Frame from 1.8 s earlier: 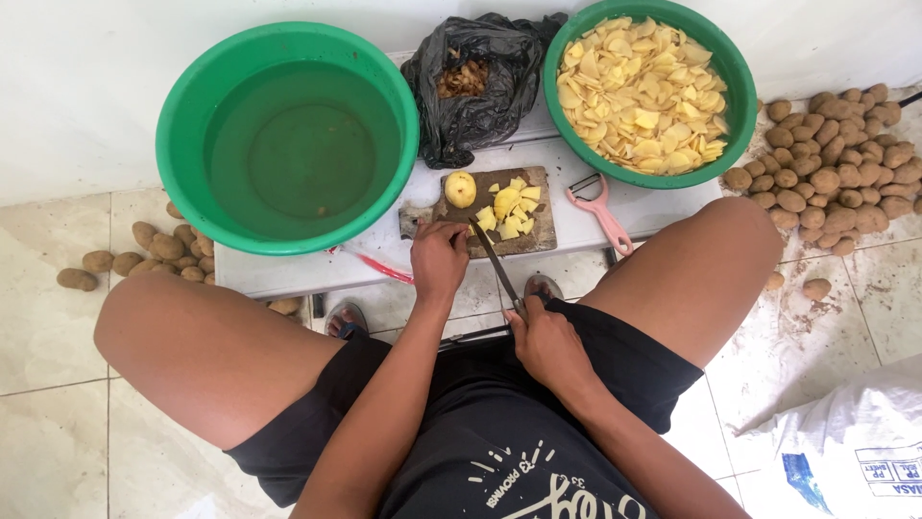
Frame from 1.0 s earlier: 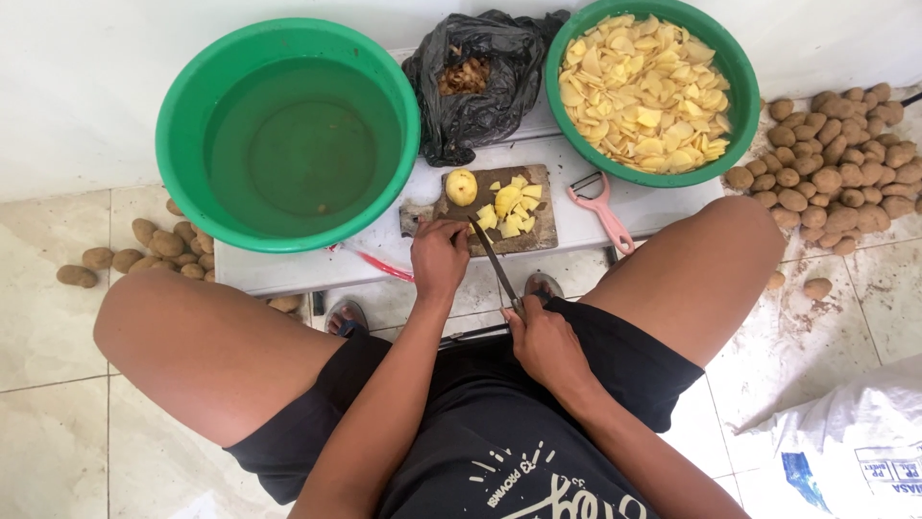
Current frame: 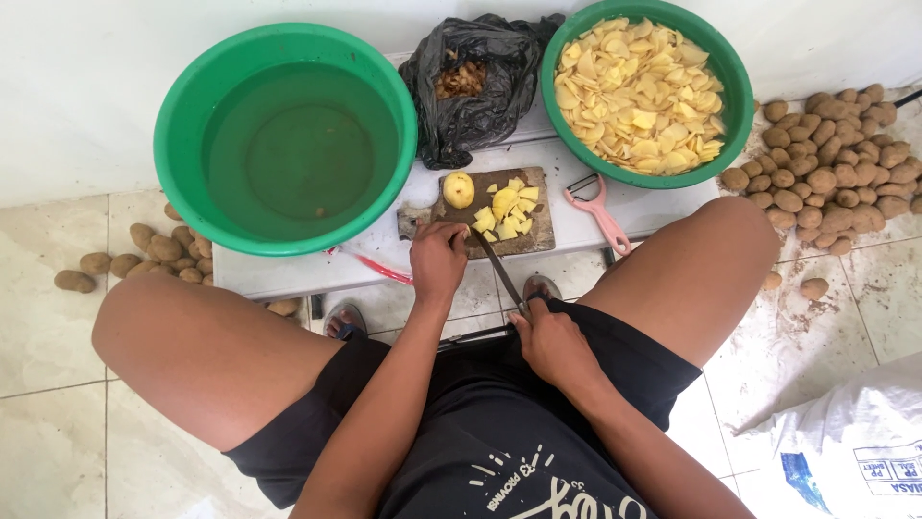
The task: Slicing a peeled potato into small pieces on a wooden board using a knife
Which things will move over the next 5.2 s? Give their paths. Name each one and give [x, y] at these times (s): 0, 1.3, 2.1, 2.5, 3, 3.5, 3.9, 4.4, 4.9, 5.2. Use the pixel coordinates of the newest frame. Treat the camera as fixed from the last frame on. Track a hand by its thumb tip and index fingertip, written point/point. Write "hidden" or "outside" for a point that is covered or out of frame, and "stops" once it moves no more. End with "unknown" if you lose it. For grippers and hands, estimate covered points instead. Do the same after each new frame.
right hand: [517, 318]/[531, 314] [510, 312]/[523, 311] [513, 309]/[527, 305] [509, 311]/[524, 308] [508, 310]/[520, 312] [507, 311]/[521, 310] [523, 319]/[539, 311] [512, 316]/[524, 310] [515, 307]/[529, 295] [506, 313]/[515, 297]

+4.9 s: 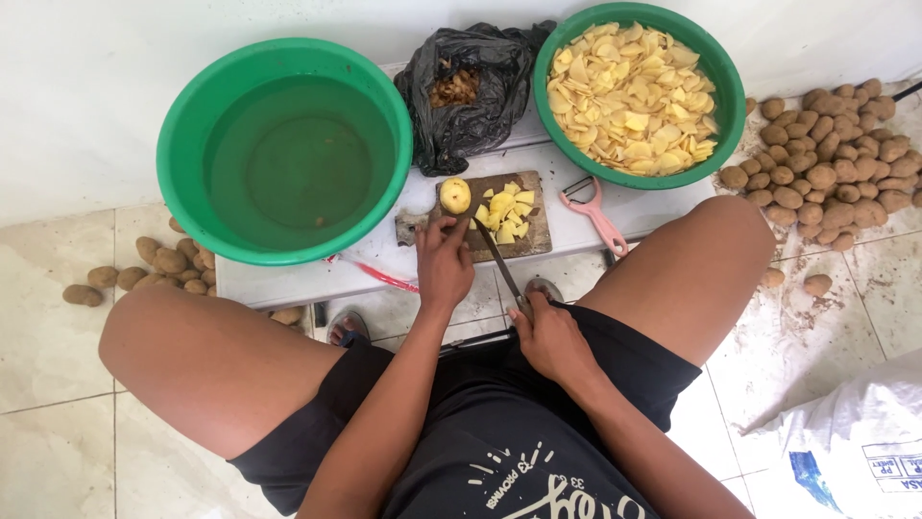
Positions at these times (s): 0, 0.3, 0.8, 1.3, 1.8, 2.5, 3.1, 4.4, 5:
kitchen knife with dark blade: [504, 270] [492, 273] [494, 268] [522, 247] [547, 244] [576, 267] [582, 255] [561, 240] [562, 239]
left hand: [465, 245]/[468, 222] [448, 237]/[456, 217] [451, 240]/[456, 222] [459, 242]/[461, 227] [503, 254]/[494, 227] [512, 260]/[507, 243] [488, 235]/[478, 210] [468, 217]/[463, 191] [471, 212]/[469, 198]
right hand: [515, 310]/[529, 298] [507, 316]/[516, 300] [512, 310]/[518, 292] [541, 283]/[543, 261] [575, 286]/[575, 264] [604, 304]/[607, 282] [609, 291]/[611, 268] [587, 282]/[590, 263] [585, 281]/[589, 263]

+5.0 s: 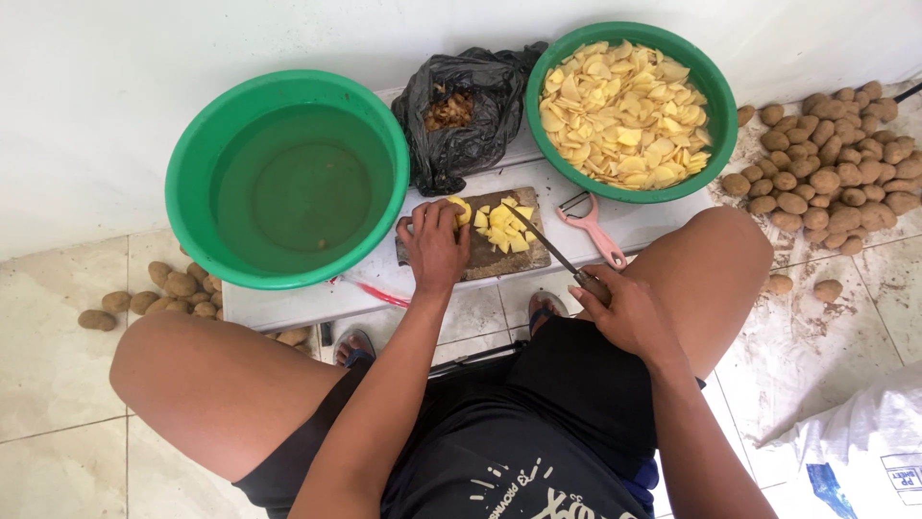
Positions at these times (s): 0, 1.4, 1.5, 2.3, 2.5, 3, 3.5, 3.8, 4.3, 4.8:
kitchen knife with dark blade: [555, 251] [488, 275] [487, 273] [494, 277] [495, 273] [496, 273] [494, 273] [488, 274] [482, 282] [481, 283]
left hand: [466, 227]/[462, 214] [465, 259]/[454, 238] [464, 259]/[453, 238] [444, 262]/[450, 244] [446, 264]/[454, 249] [464, 267]/[465, 251] [456, 268]/[456, 246] [457, 264]/[440, 255] [452, 262]/[444, 239] [450, 255]/[444, 241]
right hand: [578, 292]/[583, 274] [508, 316]/[510, 301] [507, 313]/[510, 297] [509, 317]/[516, 304] [511, 314]/[517, 302] [511, 312]/[517, 300] [510, 312]/[516, 300] [505, 316]/[511, 301] [495, 317]/[501, 302] [495, 320]/[501, 303]

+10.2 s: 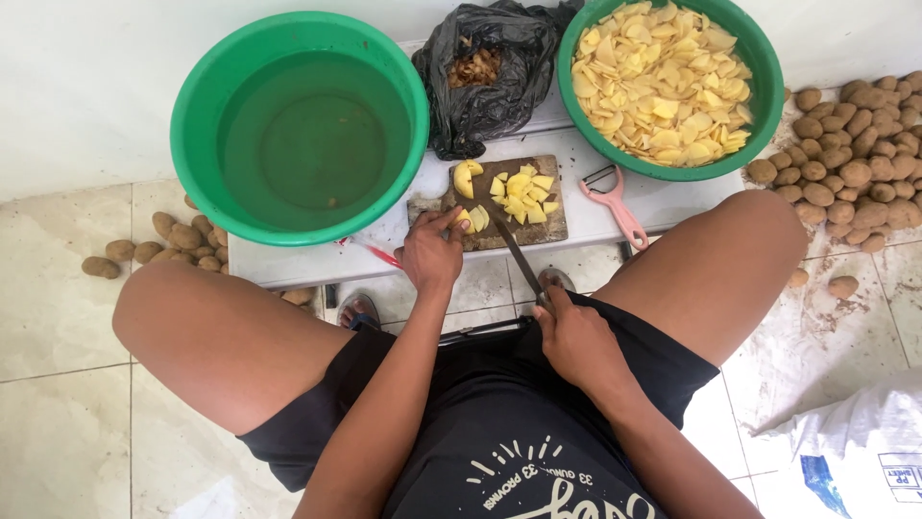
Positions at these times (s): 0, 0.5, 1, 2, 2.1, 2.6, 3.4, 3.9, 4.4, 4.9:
kitchen knife with dark blade: [519, 257] [496, 257] [492, 258] [501, 255] [512, 253] [494, 255] [489, 257] [487, 259] [490, 262] [502, 251]
right hand: [540, 310]/[551, 293] [509, 303]/[518, 287] [504, 300]/[513, 283] [516, 306]/[525, 286] [525, 298]/[535, 281] [509, 299]/[519, 285] [499, 296]/[509, 283] [491, 292]/[504, 276] [502, 306]/[515, 290] [517, 297]/[527, 283]

